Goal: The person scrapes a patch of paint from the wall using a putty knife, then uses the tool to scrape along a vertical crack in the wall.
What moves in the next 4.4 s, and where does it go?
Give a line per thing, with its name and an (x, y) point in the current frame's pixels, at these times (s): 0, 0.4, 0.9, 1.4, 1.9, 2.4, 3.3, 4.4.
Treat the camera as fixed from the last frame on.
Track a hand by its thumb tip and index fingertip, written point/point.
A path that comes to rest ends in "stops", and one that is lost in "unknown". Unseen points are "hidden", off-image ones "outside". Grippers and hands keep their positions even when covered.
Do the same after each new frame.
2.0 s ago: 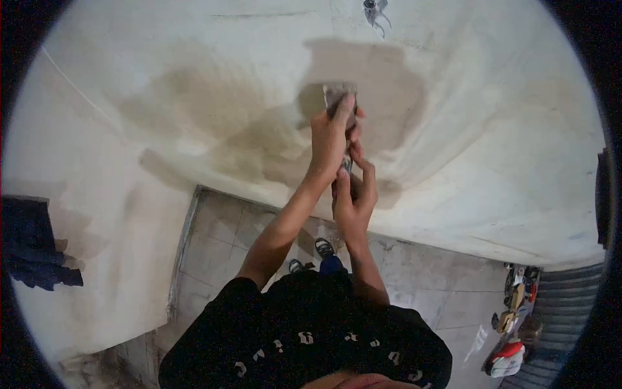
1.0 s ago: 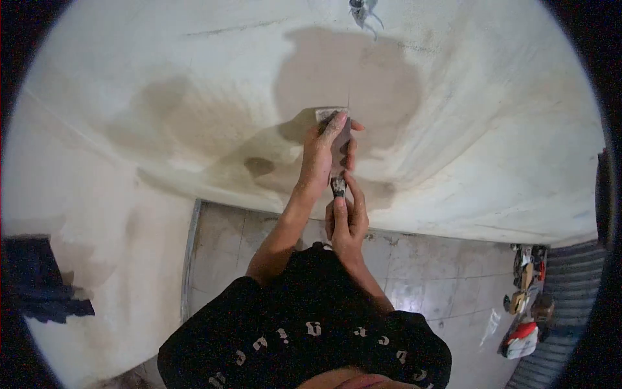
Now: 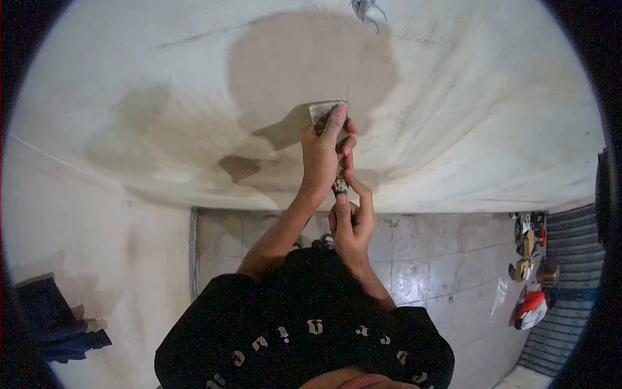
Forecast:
metal putty knife with black handle: (337, 158) (340, 153) (336, 155) (339, 149) (341, 142) (341, 138) (339, 146) (335, 153)
left hand: (345, 102)/(353, 128) (345, 96)/(355, 125) (344, 103)/(351, 130) (344, 96)/(352, 124) (346, 88)/(355, 117) (346, 84)/(355, 110) (345, 85)/(353, 113) (338, 97)/(346, 122)
right hand: (343, 194)/(348, 173) (342, 193)/(347, 172) (337, 192)/(346, 172) (339, 191)/(347, 171) (341, 185)/(349, 166) (341, 178)/(349, 160) (339, 183)/(348, 165) (337, 183)/(345, 165)

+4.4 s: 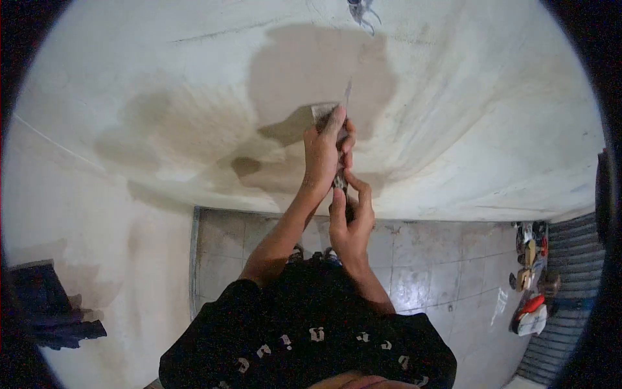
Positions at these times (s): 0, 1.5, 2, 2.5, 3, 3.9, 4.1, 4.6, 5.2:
metal putty knife with black handle: (337, 159) (341, 161) (343, 156) (348, 152) (347, 146) hidden hidden (236, 244) (115, 214)
left hand: (342, 104)/(350, 129) (343, 112)/(351, 138) (344, 107)/(352, 131) (346, 98)/(356, 123) (341, 94)/(352, 117) (283, 304)/(284, 305) (274, 304)/(276, 306) (210, 307)/(215, 305) (134, 261)/(141, 255)
right hand: (339, 188)/(347, 170) (344, 191)/(351, 174) (347, 191)/(353, 173) (351, 186)/(356, 166) (353, 179)/(353, 163) (354, 250)/(359, 251) (337, 246)/(343, 246) (237, 249)/(242, 247) (119, 215)/(120, 211)

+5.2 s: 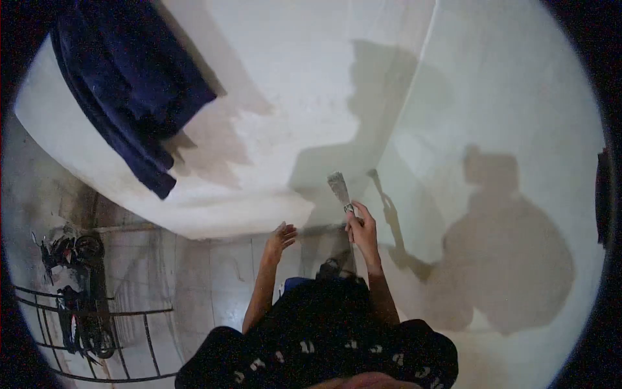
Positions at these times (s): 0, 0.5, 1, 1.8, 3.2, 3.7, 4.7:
metal putty knife with black handle: (345, 200) (365, 99) (353, 111) (353, 111) (419, 210) (419, 216) (431, 281)
left hand: (281, 227)/(291, 229) (355, 66)/(367, 76) (344, 75)/(356, 85) (343, 78)/(355, 88) (452, 185)/(444, 200) (448, 194)/(442, 208) (471, 259)/(459, 274)
right hand: (349, 216)/(351, 206) (373, 121)/(371, 105) (359, 127)/(356, 118) (359, 128)/(357, 119) (403, 223)/(416, 218) (402, 230)/(418, 227) (415, 293)/(411, 286)

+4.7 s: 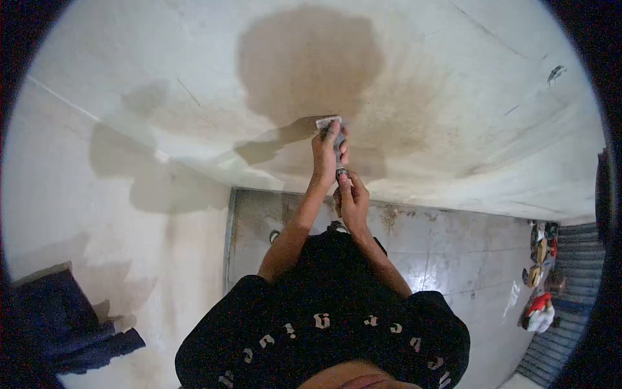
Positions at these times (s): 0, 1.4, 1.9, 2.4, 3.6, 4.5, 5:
metal putty knife with black handle: (337, 159) (422, 151) (493, 159) (531, 148) (545, 137) (523, 136) (449, 179)
left hand: (335, 120)/(343, 133) (421, 116)/(414, 117) (498, 126)/(490, 122) (547, 104)/(542, 108) (558, 93)/(553, 101) (534, 86)/(530, 97) (452, 145)/(452, 153)
right hand: (341, 176)/(335, 175) (418, 181)/(420, 170) (491, 189)/(494, 166) (524, 178)/(530, 153) (542, 169)/(543, 146) (522, 168)/(525, 144) (447, 206)/(456, 182)

